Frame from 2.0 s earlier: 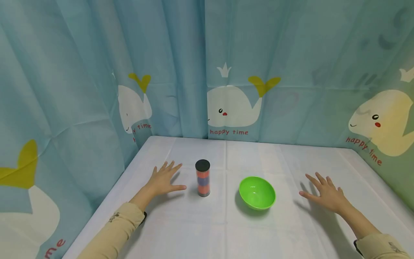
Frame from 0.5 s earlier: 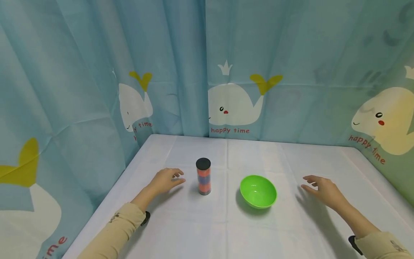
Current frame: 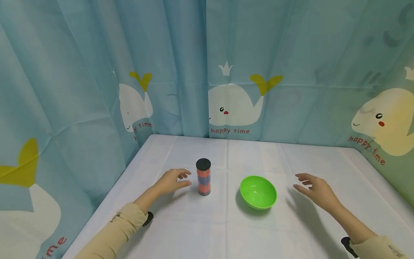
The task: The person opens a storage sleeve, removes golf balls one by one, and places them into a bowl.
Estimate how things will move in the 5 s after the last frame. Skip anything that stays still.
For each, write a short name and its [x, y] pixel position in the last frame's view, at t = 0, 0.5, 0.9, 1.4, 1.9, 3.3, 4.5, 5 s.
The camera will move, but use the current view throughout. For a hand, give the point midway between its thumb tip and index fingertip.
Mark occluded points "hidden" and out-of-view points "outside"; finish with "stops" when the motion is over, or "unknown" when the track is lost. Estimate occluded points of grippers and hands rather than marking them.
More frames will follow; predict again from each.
clear plastic golf ball sleeve: [204, 180] [204, 180] [204, 180] [204, 180] [207, 179] [220, 188] [216, 192] [215, 192]
round black cap: [203, 164] [203, 164] [203, 164] [203, 164] [207, 163] [239, 182] [239, 189] [239, 191]
orange golf ball: [204, 173] [204, 173] [204, 173] [203, 172] [207, 172] [230, 185] [229, 191] [229, 192]
dark blue golf ball: [204, 181] [204, 181] [204, 181] [204, 180] [207, 179] [218, 188] [216, 192] [215, 192]
left hand: [191, 179] [198, 176] [202, 174] [207, 175] [210, 174] [233, 190] [230, 196] [230, 197]
right hand: [295, 183] [284, 181] [274, 182] [265, 181] [263, 179] [246, 181] [237, 190] [239, 192]

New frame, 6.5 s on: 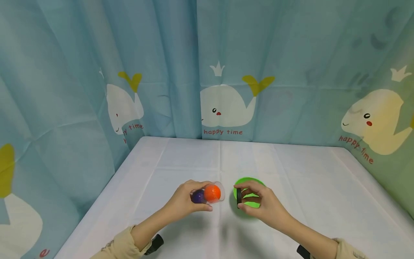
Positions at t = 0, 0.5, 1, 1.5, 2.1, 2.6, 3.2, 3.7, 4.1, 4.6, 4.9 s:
clear plastic golf ball sleeve: [201, 196] [198, 192] [198, 189] [195, 188] [195, 189] [196, 190] [197, 190] stops
round black cap: [239, 197] [236, 202] [233, 207] [229, 212] [222, 221] [220, 223] [221, 224] stops
orange golf ball: [212, 193] [208, 190] [206, 187] [203, 186] [203, 187] [204, 188] [205, 188] [208, 188] stops
dark blue golf ball: [199, 196] [196, 193] [195, 191] [192, 190] [192, 190] [193, 191] [194, 190] [197, 191] stops
left hand: [213, 197] [210, 193] [206, 190] [203, 190] [203, 190] [204, 191] [205, 191] [208, 191] stops
right hand: [235, 198] [234, 202] [231, 208] [228, 213] [221, 222] [218, 223] [220, 225] [224, 228] [224, 228] [224, 227] [224, 223]

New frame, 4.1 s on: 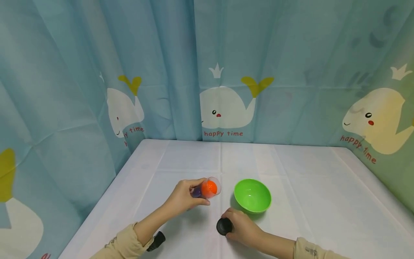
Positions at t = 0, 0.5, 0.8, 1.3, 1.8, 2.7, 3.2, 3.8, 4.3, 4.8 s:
clear plastic golf ball sleeve: [200, 191] [201, 190] [200, 192] [200, 191] [203, 190] [207, 186] [204, 183] [203, 176] [202, 173] [200, 171]
orange golf ball: [209, 189] [210, 189] [209, 191] [209, 189] [213, 188] [219, 183] [220, 183] [220, 180] [218, 179] [233, 185]
dark blue golf ball: [197, 191] [199, 191] [197, 193] [198, 191] [201, 190] [205, 186] [205, 184] [205, 179] [205, 173] [217, 177]
left hand: [208, 192] [210, 192] [209, 194] [209, 193] [213, 192] [220, 186] [219, 185] [220, 182] [217, 180] [215, 177]
right hand: [224, 231] [225, 229] [225, 225] [224, 216] [225, 213] [230, 188] [233, 182] [232, 179] stops

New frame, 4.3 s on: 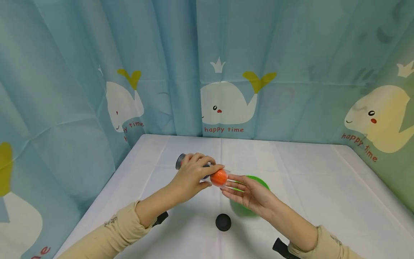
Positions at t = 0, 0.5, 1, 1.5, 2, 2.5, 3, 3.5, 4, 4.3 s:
clear plastic golf ball sleeve: [202, 170] [200, 168] [201, 171] [203, 176] [199, 179] stops
orange golf ball: [219, 177] [233, 183] [235, 182] [235, 185] [239, 188] [240, 192] [242, 192] [244, 190] [246, 188] [248, 187]
dark blue golf ball: [205, 170] [217, 175] [211, 173] [203, 176] [197, 180] stops
left hand: [217, 178] [215, 175] [215, 175] [215, 178] [209, 180] stops
right hand: [230, 176] [231, 175] [231, 176] [231, 178] [233, 182] [235, 188] [235, 192] [238, 194] [241, 192] [242, 190]

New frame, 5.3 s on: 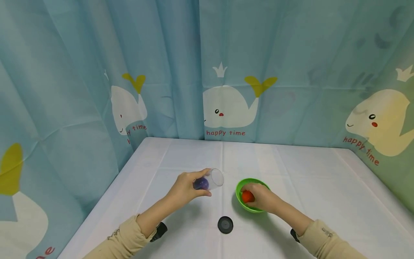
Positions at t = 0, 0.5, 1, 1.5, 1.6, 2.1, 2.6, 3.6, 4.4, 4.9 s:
right hand: [244, 200] [243, 201] [244, 199] [244, 195] [244, 194] [244, 189] [244, 188] [240, 182] [237, 181] [235, 182]

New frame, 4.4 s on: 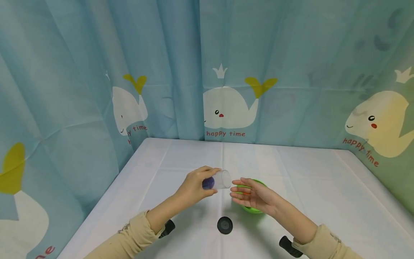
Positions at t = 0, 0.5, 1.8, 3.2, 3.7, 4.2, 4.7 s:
clear plastic golf ball sleeve: [208, 182] [207, 179] [204, 175] [203, 177] [202, 177] [199, 176] [197, 178]
dark blue golf ball: [208, 183] [209, 181] [222, 182] [240, 190] [243, 191] [246, 192] [249, 187]
left hand: [219, 181] [221, 182] [216, 179] [216, 180] [214, 179] [212, 178] [209, 179]

